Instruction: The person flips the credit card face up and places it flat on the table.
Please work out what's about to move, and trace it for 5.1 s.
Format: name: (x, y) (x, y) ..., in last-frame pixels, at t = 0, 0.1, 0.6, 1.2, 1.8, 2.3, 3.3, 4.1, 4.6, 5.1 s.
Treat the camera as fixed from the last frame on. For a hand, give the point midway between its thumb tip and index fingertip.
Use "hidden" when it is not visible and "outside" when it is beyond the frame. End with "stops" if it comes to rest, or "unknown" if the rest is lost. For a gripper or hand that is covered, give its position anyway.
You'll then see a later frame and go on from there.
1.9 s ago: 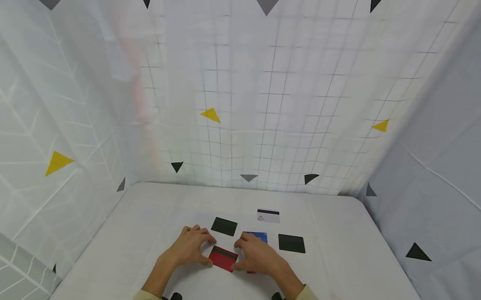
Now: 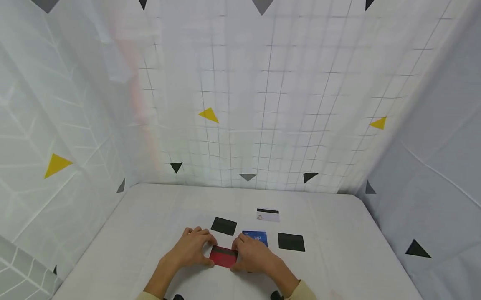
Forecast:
red VIP card: (223, 257) (223, 257) (223, 258) (224, 256) (226, 253) (225, 252) (225, 248) stops
right hand: (237, 261) (237, 261) (236, 261) (236, 260) (237, 257) (238, 255) (236, 249) (234, 245) stops

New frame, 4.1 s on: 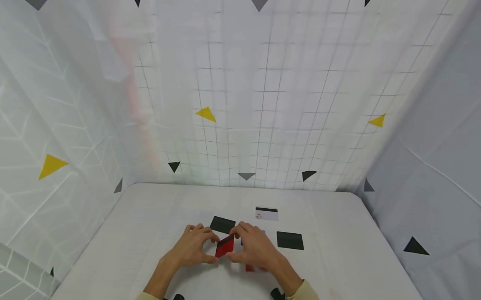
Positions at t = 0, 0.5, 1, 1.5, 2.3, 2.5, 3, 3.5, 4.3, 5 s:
left hand: (224, 253) (225, 253) (227, 253) (230, 251) (230, 246) (229, 243) (227, 240) (226, 243) (221, 252) (220, 254)

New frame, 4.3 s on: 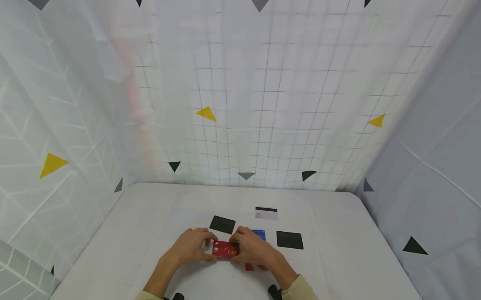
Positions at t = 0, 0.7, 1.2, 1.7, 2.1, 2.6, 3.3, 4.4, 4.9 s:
left hand: (221, 251) (220, 253) (223, 251) (245, 239) (265, 238) (280, 240) (283, 241) (285, 240) (286, 239)
right hand: (234, 253) (234, 253) (235, 250) (258, 238) (284, 233) (304, 241) stops

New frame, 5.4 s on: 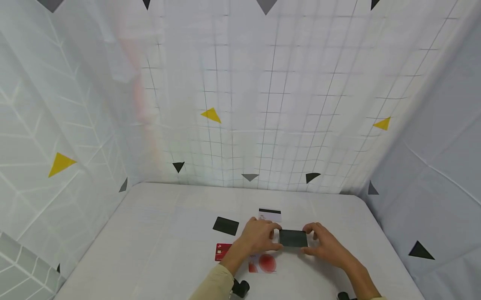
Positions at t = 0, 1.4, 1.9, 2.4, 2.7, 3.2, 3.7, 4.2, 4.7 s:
right hand: (306, 240) (293, 233) (291, 232) (292, 234) (292, 235) (294, 237) (301, 238) (303, 241) (302, 243)

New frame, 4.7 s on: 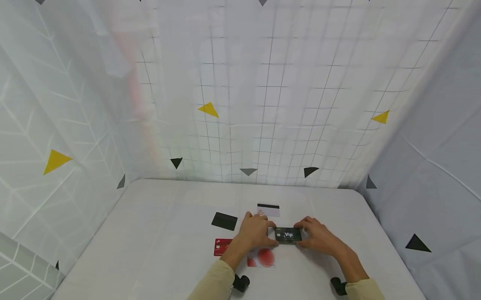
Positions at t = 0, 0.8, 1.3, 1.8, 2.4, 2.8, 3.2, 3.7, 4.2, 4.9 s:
left hand: (282, 237) (282, 237) (282, 237) (271, 228) (245, 222) (229, 220) (223, 220) stops
right hand: (300, 238) (300, 239) (299, 238) (288, 230) (262, 225) (250, 224) (241, 224) stops

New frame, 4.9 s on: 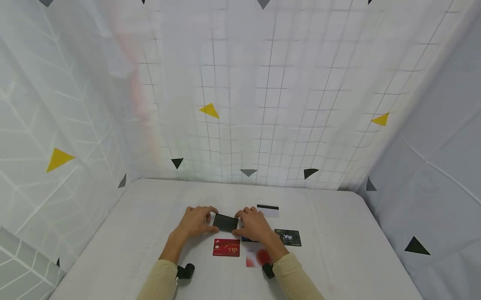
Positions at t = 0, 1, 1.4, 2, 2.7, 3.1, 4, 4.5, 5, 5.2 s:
left hand: (223, 222) (228, 224) (232, 225) (234, 225) (233, 221) (232, 220) (231, 220) (229, 220) (225, 221) (224, 223)
right hand: (239, 225) (236, 218) (233, 218) (232, 218) (232, 217) (232, 217) (232, 219) (236, 223) stops

